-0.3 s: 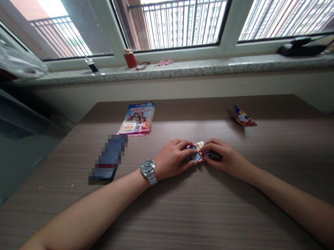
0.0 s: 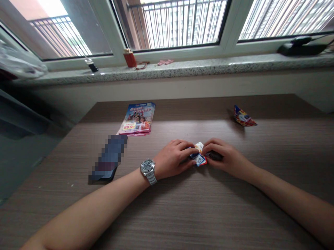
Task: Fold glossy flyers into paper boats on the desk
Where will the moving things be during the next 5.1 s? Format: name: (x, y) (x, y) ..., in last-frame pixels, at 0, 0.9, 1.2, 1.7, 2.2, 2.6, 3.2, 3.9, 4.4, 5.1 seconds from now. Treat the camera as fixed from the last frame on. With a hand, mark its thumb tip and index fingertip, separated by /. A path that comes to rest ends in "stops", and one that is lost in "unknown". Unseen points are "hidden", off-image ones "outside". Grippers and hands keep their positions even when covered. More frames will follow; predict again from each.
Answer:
partly folded glossy flyer: (199, 153) (195, 150) (194, 149) (196, 145) (198, 148) (194, 156) (196, 159) (199, 157) (202, 157) (202, 158)
left hand: (195, 163)/(201, 152) (195, 159)/(197, 145) (193, 157)/(196, 144) (191, 154)/(193, 145) (195, 163)/(200, 155) (192, 154)/(192, 146) (195, 158)/(196, 150) (194, 159)/(201, 148) (195, 162)/(203, 149) (194, 162)/(203, 150)
right hand: (206, 158)/(203, 157) (206, 166)/(196, 158) (204, 166)/(193, 158) (207, 155)/(200, 148) (205, 154)/(198, 145) (203, 160)/(194, 153) (198, 158)/(196, 151) (205, 154)/(199, 150) (210, 155)/(199, 151) (212, 157)/(198, 152)

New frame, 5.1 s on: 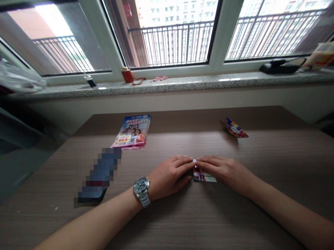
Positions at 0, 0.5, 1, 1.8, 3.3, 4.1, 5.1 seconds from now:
left hand: (190, 177)/(199, 164) (191, 178)/(199, 166) (191, 177)/(200, 166) (186, 170)/(189, 170) (191, 178)/(195, 163) (191, 175)/(192, 159) (191, 166)/(193, 162)
right hand: (209, 170)/(195, 166) (209, 169)/(196, 165) (205, 171)/(195, 165) (203, 177)/(192, 170) (201, 171)/(192, 162) (198, 172)/(194, 158) (199, 167)/(196, 166)

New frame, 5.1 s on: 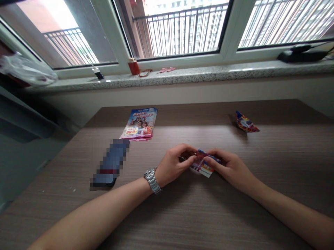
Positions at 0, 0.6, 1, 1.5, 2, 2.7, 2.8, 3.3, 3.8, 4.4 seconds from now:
partly folded glossy flyer: (203, 164) (201, 170) (201, 170) (202, 173) (202, 173) (202, 174) (203, 173) (203, 173) (202, 173) (200, 170)
left hand: (198, 158)/(199, 155) (201, 160)/(199, 161) (201, 161)/(198, 162) (201, 163)/(198, 166) (201, 162)/(199, 163) (202, 162)/(199, 164) (201, 162)/(199, 164) (201, 163)/(199, 164) (201, 163)/(199, 164) (199, 159)/(197, 161)
right hand: (205, 160)/(202, 158) (203, 163)/(201, 166) (202, 164)/(200, 166) (202, 165)/(201, 170) (202, 165)/(201, 169) (202, 165)/(200, 169) (202, 165)/(201, 169) (202, 166)/(201, 169) (202, 166)/(201, 169) (204, 162)/(201, 166)

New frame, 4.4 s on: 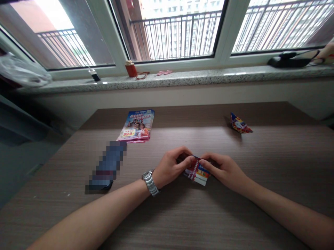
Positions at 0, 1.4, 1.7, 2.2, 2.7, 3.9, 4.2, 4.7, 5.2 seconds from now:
partly folded glossy flyer: (197, 171) (198, 157) (201, 153) (200, 153) (197, 156) (194, 153) stops
left hand: (196, 160)/(194, 162) (193, 155)/(191, 158) (189, 150)/(188, 158) (187, 151)/(184, 152) (199, 178)/(205, 163) (197, 178)/(201, 163) stops
right hand: (200, 163)/(198, 167) (206, 154)/(203, 158) (208, 152)/(206, 158) (207, 152)/(201, 153) (207, 153)/(204, 149) (203, 166)/(194, 155) stops

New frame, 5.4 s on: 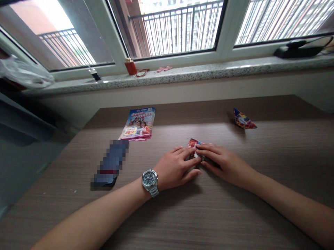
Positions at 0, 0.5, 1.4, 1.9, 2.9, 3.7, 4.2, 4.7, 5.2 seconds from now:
partly folded glossy flyer: (195, 150) (195, 150) (195, 150) (194, 150) (201, 158) stops
left hand: (200, 173)/(201, 160) (201, 177)/(202, 160) (202, 180)/(203, 159) (205, 184)/(202, 159) (208, 186)/(203, 172) (207, 183)/(209, 168) (206, 183)/(204, 171) (205, 184)/(203, 172) (208, 190)/(206, 171)
right hand: (204, 163)/(195, 152) (204, 164)/(194, 151) (202, 172)/(193, 150) (201, 173)/(194, 149) (200, 166)/(194, 147) (203, 158)/(199, 141) (202, 165)/(194, 146) (201, 164)/(194, 146) (201, 162)/(198, 143)

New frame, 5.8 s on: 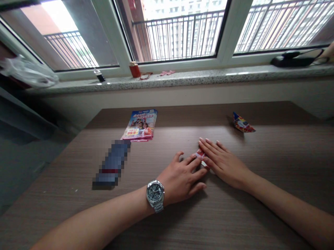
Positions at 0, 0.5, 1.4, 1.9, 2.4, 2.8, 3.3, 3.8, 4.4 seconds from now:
partly folded glossy flyer: (202, 158) (199, 158) (191, 148) (193, 153) (193, 154) (192, 155) (194, 155) (196, 157) (196, 160)
left hand: (208, 187)/(210, 169) (205, 180)/(207, 163) (196, 165)/(194, 147) (194, 164)/(198, 152) (194, 164)/(198, 154) (196, 163)/(198, 155) (194, 161)/(196, 157) (195, 165)/(196, 159) (194, 163)/(195, 160)
right hand: (204, 160)/(198, 144) (204, 163)/(197, 147) (206, 164)/(196, 151) (207, 163)/(198, 156) (206, 162)/(197, 153) (207, 163)/(197, 155) (206, 163)/(197, 156) (206, 162)/(199, 157) (206, 163)/(202, 162)

